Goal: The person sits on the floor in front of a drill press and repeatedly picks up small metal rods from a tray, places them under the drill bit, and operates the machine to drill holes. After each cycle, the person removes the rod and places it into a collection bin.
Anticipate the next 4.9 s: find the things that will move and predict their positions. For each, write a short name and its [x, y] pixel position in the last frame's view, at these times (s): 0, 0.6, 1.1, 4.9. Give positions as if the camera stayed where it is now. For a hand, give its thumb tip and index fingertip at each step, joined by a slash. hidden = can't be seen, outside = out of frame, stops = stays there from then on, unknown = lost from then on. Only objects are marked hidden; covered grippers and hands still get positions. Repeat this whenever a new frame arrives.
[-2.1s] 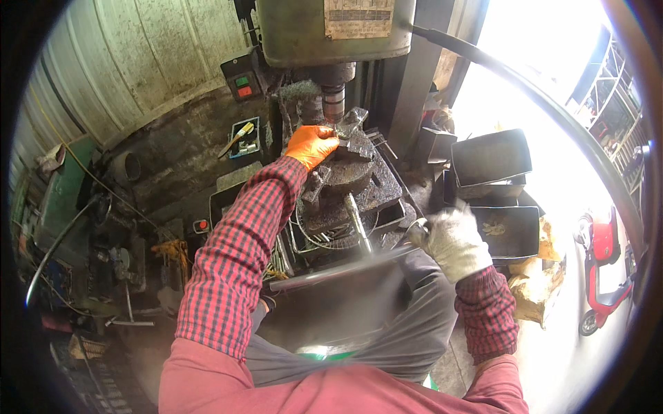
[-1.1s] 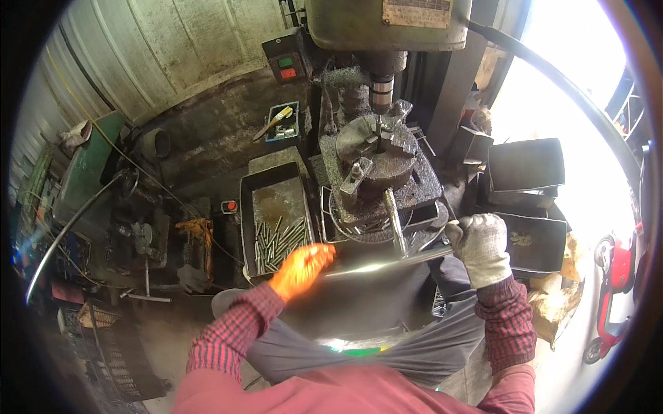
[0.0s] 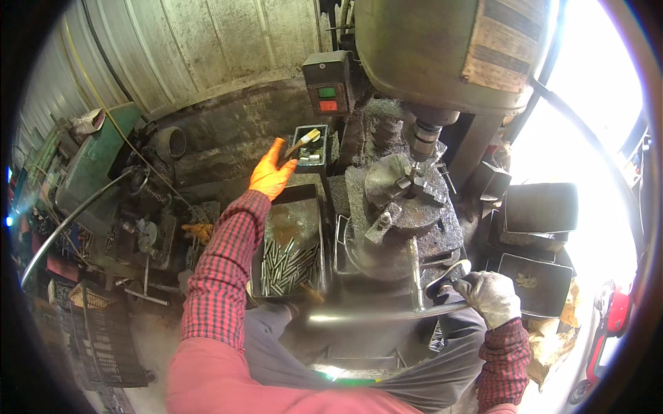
small wooden-handled brush: [298, 146] [294, 152] [383, 181] [300, 148]
left hand: [292, 160]/[276, 140] [282, 153]/[278, 151] [340, 188]/[344, 180] [277, 240]/[266, 222]

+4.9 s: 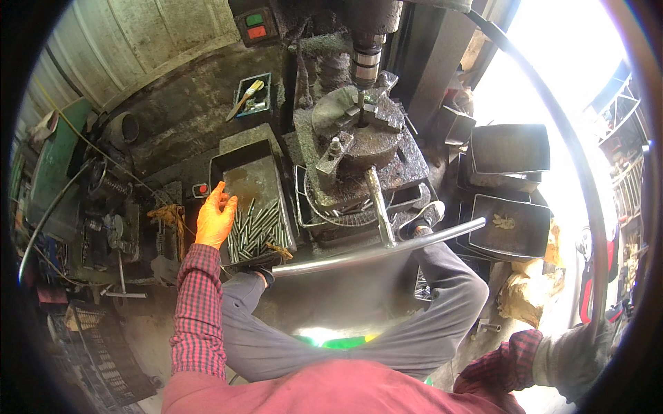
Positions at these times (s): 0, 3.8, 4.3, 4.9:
left hand: [234, 199]/[221, 184] [230, 196]/[217, 180] [222, 207]/[214, 192] [296, 247]/[291, 255]

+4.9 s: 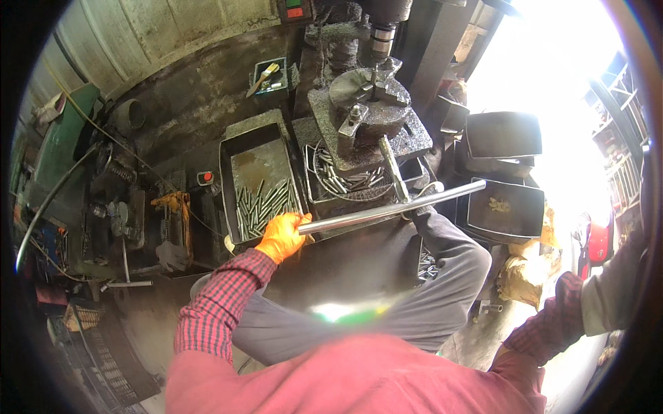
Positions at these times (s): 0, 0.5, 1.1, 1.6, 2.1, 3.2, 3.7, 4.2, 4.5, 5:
long curved drill press feed lever: [611, 110] [589, 76] stops
yellow air blow gun with hose: [302, 223] [380, 238] [425, 113] [387, 102] [416, 175] [399, 107] [299, 256] [285, 229] stops
left hand: [311, 218]/[304, 228] [388, 241]/[393, 253] [267, 160]/[290, 157] [233, 156]/[256, 150] [232, 155]/[253, 150] [226, 158]/[246, 153] [156, 169]/[177, 156] [202, 153]/[222, 149] [355, 235]/[344, 194] [330, 237]/[339, 226]
right hand: [626, 229]/[632, 213] [374, 297]/[371, 254] [415, 131]/[425, 141] [391, 119]/[395, 124] [443, 188]/[441, 188] [409, 125]/[413, 129] [317, 272]/[309, 235] [293, 230]/[310, 204] [475, 187]/[447, 175] [495, 163]/[473, 176]

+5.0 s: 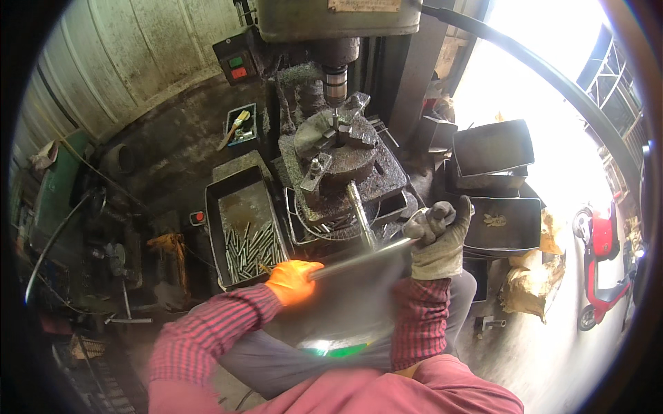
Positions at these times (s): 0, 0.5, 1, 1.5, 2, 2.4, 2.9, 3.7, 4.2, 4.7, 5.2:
long steel T-handle chuck key: [368, 253] [389, 241] [375, 251] [374, 253] [366, 253] [370, 247] [379, 249] stops
small metal rod: [336, 123] [336, 123] [334, 119] [291, 117] [224, 176] [210, 209] [208, 213] [261, 230] [248, 231] [220, 229] [230, 227]
left hand: [311, 280]/[320, 268] [324, 142]/[310, 132] [337, 126]/[330, 128] [281, 109]/[283, 110] [213, 170]/[222, 168] [221, 209]/[218, 201] [220, 215]/[216, 208] [258, 221]/[264, 224] [239, 225]/[247, 223] [233, 226]/[228, 213] [233, 231]/[235, 215]
right hand: [472, 197]/[446, 216] [399, 205]/[385, 209] [375, 254]/[397, 220] [388, 293]/[383, 270] [404, 266]/[404, 248] [375, 271]/[383, 237] [380, 261]/[382, 237] [371, 274]/[381, 254] [371, 280]/[378, 258] stops

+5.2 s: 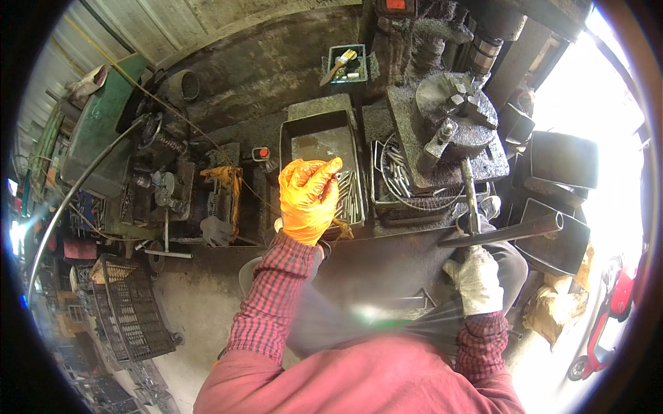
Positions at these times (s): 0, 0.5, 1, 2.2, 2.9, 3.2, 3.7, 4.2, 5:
long steel T-handle chuck key: [478, 236] [478, 236] [478, 236] [478, 236] [494, 222] [449, 233] [499, 233] [449, 232] [485, 233]
small metal rod: [336, 177] [314, 168] [303, 166] [386, 106] [468, 86] stops
left hand: [328, 179]/[339, 163] [303, 164]/[308, 157] [295, 165]/[297, 161] [374, 118]/[377, 109] [454, 90]/[453, 89] [451, 91]/[444, 88] [460, 96]/[450, 91] stops
right hand: [447, 265]/[464, 243] [448, 266]/[463, 243] [449, 266]/[462, 245] [452, 268]/[465, 248] [453, 277]/[486, 208] [419, 261]/[434, 224] [503, 249]/[506, 229] [459, 241]/[473, 220] [461, 221]/[427, 207]

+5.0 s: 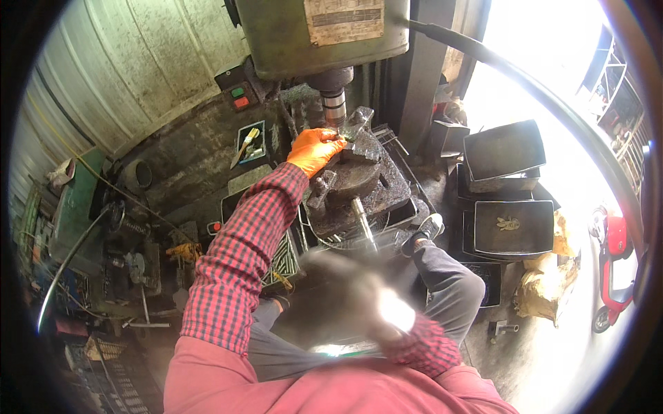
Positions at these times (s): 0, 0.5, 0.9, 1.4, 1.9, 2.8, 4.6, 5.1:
small wooden-handled brush: [245, 147] [245, 147] [245, 147] [247, 148] [246, 154] [283, 141] [250, 146] [250, 146]
long steel T-handle chuck key: [373, 259] [369, 268] [377, 263] [381, 264] [381, 266] [374, 265] [386, 267] [386, 267]
left hand: [346, 143]/[340, 141] [345, 143]/[339, 143] [344, 147]/[338, 133] [244, 163]/[229, 151] [234, 155]/[233, 153] [261, 151]/[263, 144] [262, 241]/[259, 238] [258, 238]/[253, 235]
right hand: [334, 256]/[321, 250] [386, 246]/[387, 248] [352, 305]/[346, 297] [417, 219]/[440, 229] [418, 217]/[439, 226] [417, 223]/[432, 225] unknown

